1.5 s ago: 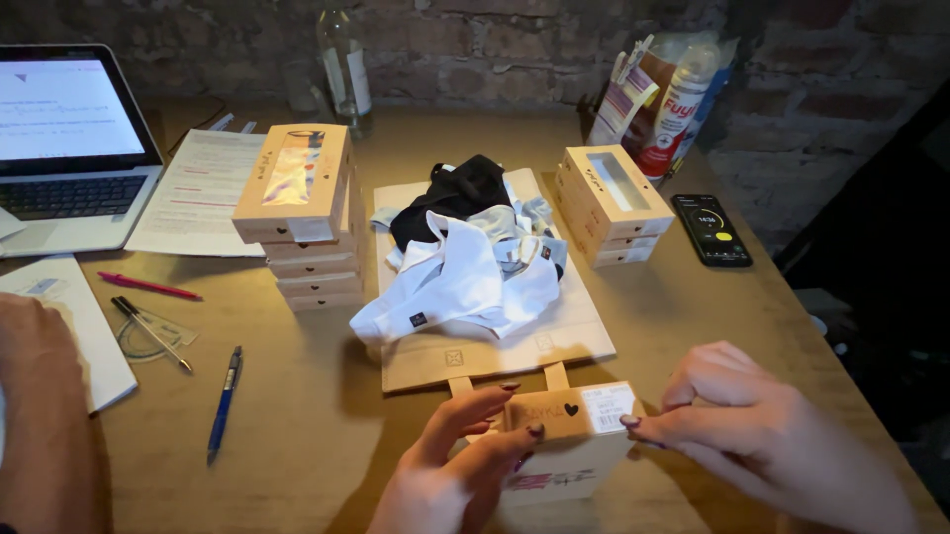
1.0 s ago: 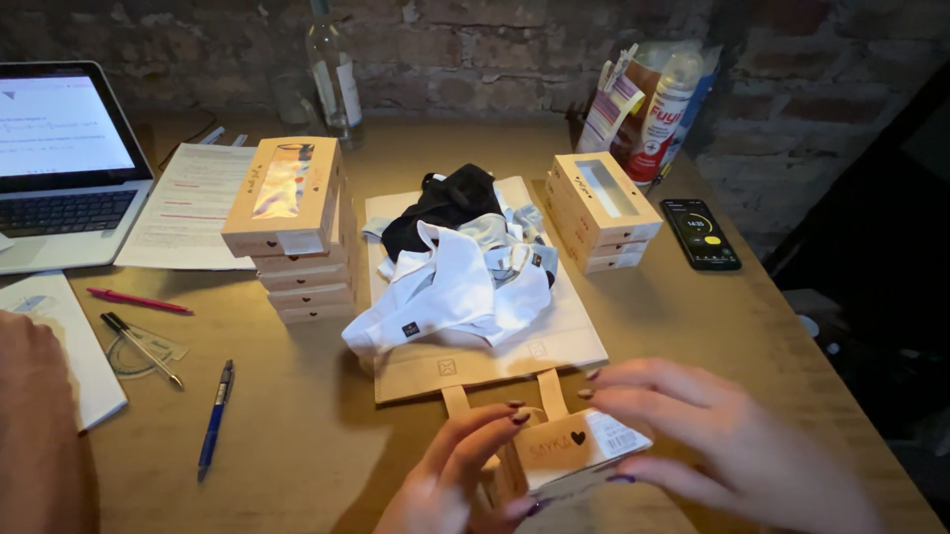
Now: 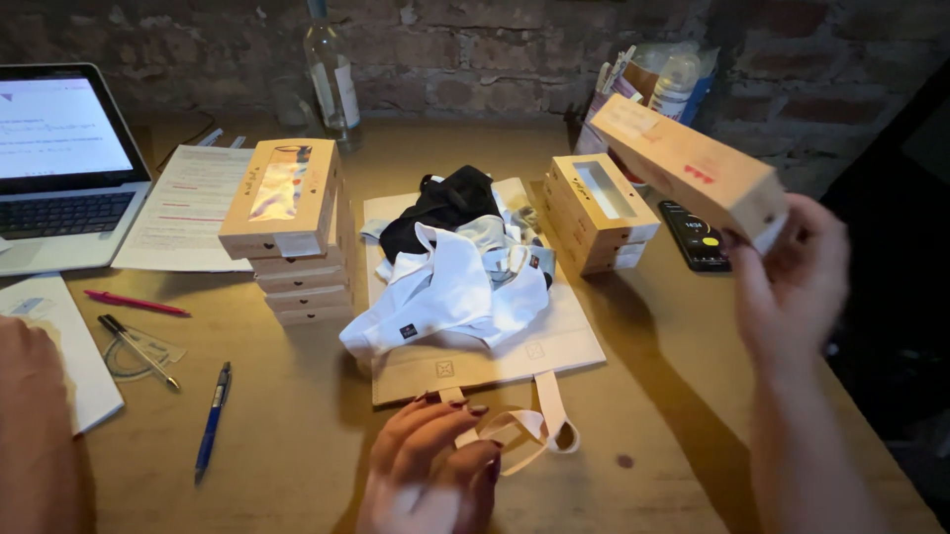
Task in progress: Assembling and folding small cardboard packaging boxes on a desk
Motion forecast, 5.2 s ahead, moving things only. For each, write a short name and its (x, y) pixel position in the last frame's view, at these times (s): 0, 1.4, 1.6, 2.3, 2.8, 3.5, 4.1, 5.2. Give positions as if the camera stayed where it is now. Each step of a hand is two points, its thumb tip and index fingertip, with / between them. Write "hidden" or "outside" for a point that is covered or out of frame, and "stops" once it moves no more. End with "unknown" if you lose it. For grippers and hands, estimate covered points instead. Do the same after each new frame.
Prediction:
kraft cardboard box with window: (687, 168) (609, 177) (611, 180) (598, 188) (611, 179) (547, 403) (586, 396) (599, 402)
left hand: (492, 447)/(493, 453) (525, 498)/(533, 464) (527, 503)/(534, 468) (445, 480)/(438, 454) (488, 496)/(486, 437) (422, 411)/(424, 357) (508, 453)/(481, 399) (494, 477)/(489, 416)
right hand: (731, 235)/(781, 202) (659, 226)/(649, 191) (679, 236)/(667, 188) (571, 233)/(585, 193) (611, 220)/(673, 182) (633, 480)/(699, 375) (656, 391)/(637, 376) (666, 381)/(647, 365)

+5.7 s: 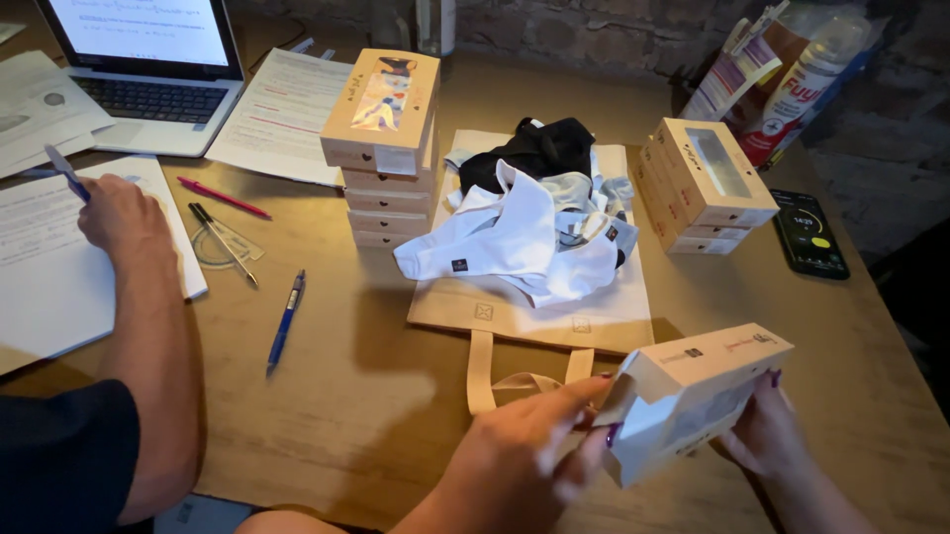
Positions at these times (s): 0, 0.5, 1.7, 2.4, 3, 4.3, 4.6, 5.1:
kraft cardboard box with window: (695, 398) (698, 424) (692, 438) (684, 421) (661, 402) (681, 377) (688, 352) (662, 357)
left hand: (600, 427)/(603, 380) (593, 437)/(569, 462) (625, 520)/(588, 488) (607, 437)/(556, 430) (574, 393)/(577, 363) (543, 416)/(567, 429) (535, 424)/(564, 432) (556, 390)/(568, 410)
right hand: (762, 367)/(721, 349) (770, 366)/(708, 374) (731, 388)/(703, 394) (766, 376)/(731, 379) (748, 366)/(717, 357) (773, 354)/(733, 338) (784, 346)/(729, 326) (747, 373)/(697, 358)

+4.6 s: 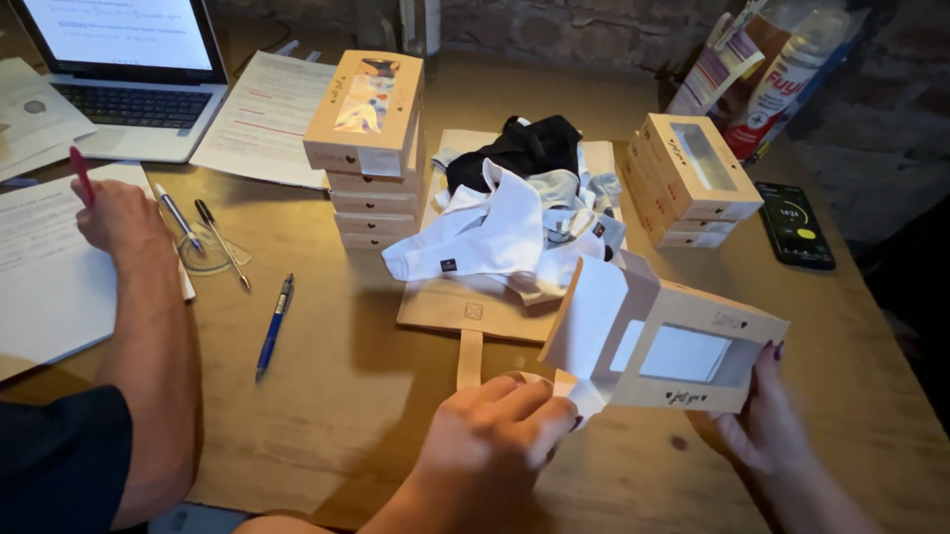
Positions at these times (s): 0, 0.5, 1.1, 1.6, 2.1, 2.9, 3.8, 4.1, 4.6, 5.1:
kraft cardboard box with window: (675, 347) (650, 352) (603, 343) (534, 336) (545, 337) (528, 333) (553, 353) (549, 351) (543, 343) (530, 345)
left hand: (524, 422)/(553, 429) (544, 388)/(555, 407) (597, 391)/(590, 383) (555, 391)/(579, 360) (580, 389)/(595, 374) (547, 377)/(573, 350) (597, 404)/(614, 387) (593, 392)/(606, 382) (597, 404)/(616, 385) (563, 384)/(585, 347)
right hand: (771, 338)/(718, 321) (736, 367)/(687, 353) (722, 399)/(708, 355) (651, 402)/(696, 354) (655, 404)/(687, 372) (676, 419)/(735, 386) (654, 432)/(665, 421) (698, 367)/(702, 365) (694, 357)/(684, 357) (694, 430)/(716, 371)

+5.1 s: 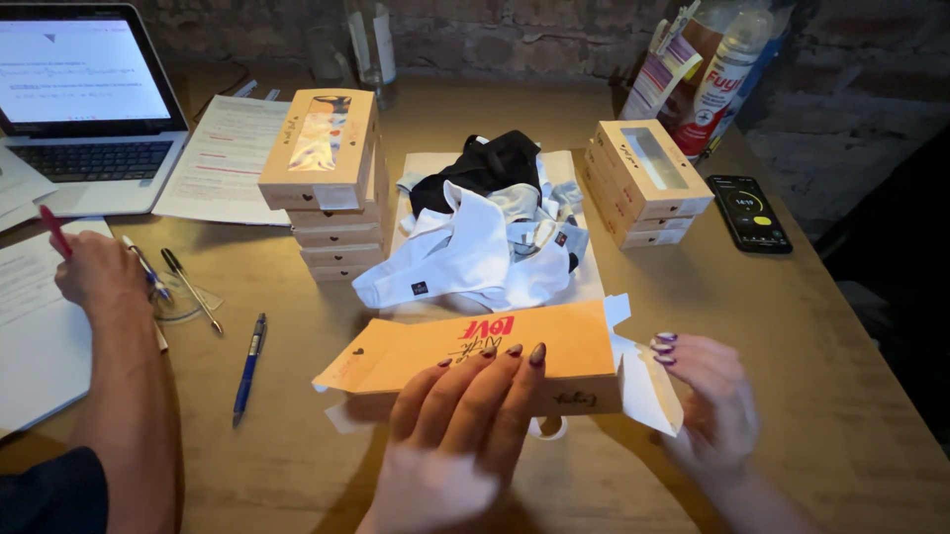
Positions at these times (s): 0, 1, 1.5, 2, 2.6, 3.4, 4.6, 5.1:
kraft cardboard box with window: (487, 360) (485, 369) (485, 370) (486, 353) (542, 390) (527, 401) (559, 374) (677, 332)
left hand: (515, 396)/(533, 358) (537, 419)/(558, 377) (557, 415)/(565, 388) (463, 390)/(477, 386) (510, 389)/(516, 354) (487, 373)/(506, 349) (521, 397)/(485, 344) (458, 357)/(451, 322)
right hand: (653, 425)/(670, 365) (672, 493)/(613, 384) (619, 440)/(605, 417) (703, 380)/(695, 338) (606, 400)/(577, 362) (582, 400)/(563, 350) (590, 390)/(561, 355) (715, 338)/(700, 313)

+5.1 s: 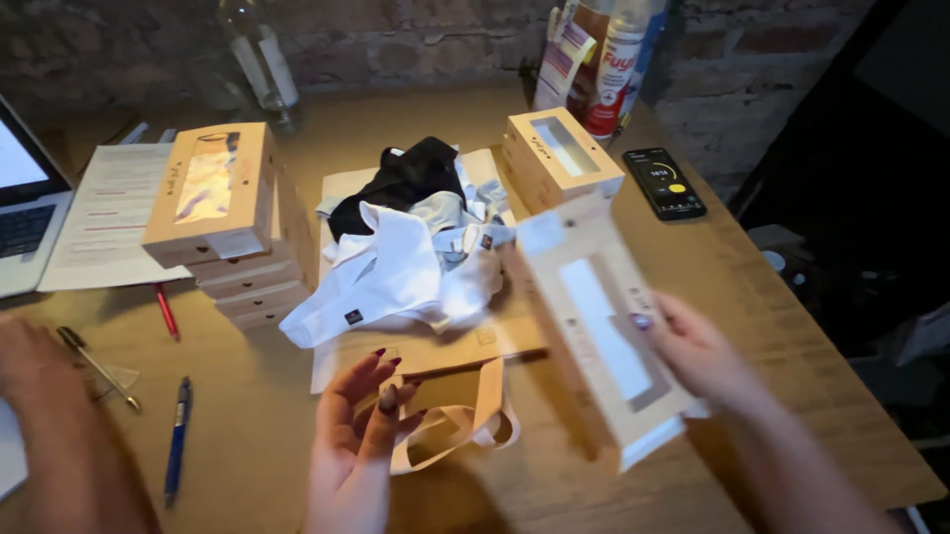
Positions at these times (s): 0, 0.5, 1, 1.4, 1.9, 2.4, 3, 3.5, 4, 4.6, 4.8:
kraft cardboard box with window: (597, 329) (763, 328) (746, 325) stops
kraft cardboard box with window: (564, 153) (564, 153) (564, 153) (553, 158) (511, 179) (526, 364) (549, 361) (558, 358) (556, 362) (557, 379) (556, 391)
left hand: (384, 398)/(377, 359) (364, 396)/(362, 366) (382, 402)/(389, 378) (387, 400)/(404, 390) (362, 400)/(373, 378) (423, 424)/(401, 356) (442, 428)/(425, 371) (429, 434)/(439, 390) (417, 420)/(391, 369) (445, 443)/(405, 373) (458, 438)/(452, 407)
right hand: (642, 321)/(627, 297) (793, 302)/(795, 309) (612, 220)/(644, 168) (533, 203)/(590, 154) (543, 273)/(588, 179) (598, 434)/(638, 339) (613, 358)/(615, 288) (620, 337)/(617, 273) (618, 336)/(614, 277) (611, 351)/(618, 286) (617, 361)/(616, 290)

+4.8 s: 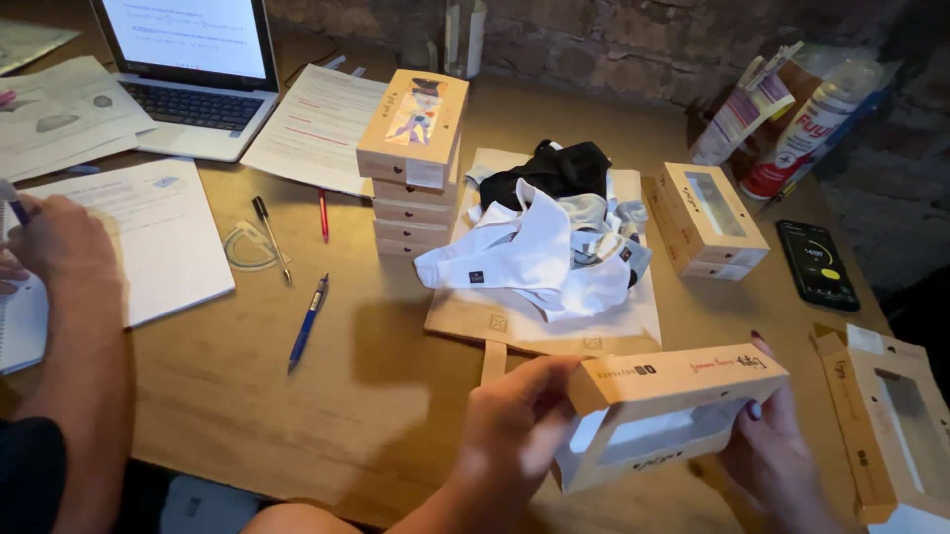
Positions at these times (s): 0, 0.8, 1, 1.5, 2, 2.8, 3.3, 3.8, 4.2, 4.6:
kraft cardboard box with window: (671, 412) (664, 391) (654, 409) (674, 382) (696, 353) (652, 335) (571, 359) (566, 353) stops
left hand: (593, 408)/(595, 379) (532, 383)/(573, 352) (564, 387)/(575, 362) (558, 373)/(564, 350) (559, 391)/(580, 393) (561, 374)/(603, 347) (580, 403)/(603, 376) (582, 403)/(601, 377) (581, 406)/(601, 385) (587, 409)/(604, 387)
right hand: (739, 410)/(757, 342) (741, 388)/(751, 330) (732, 403)/(736, 336) (752, 386)/(762, 330) (771, 375)/(777, 324) (733, 427)/(756, 381) (671, 431)/(694, 397) (665, 434)/(698, 402) (660, 439)/(693, 407) (656, 442)/(692, 416)

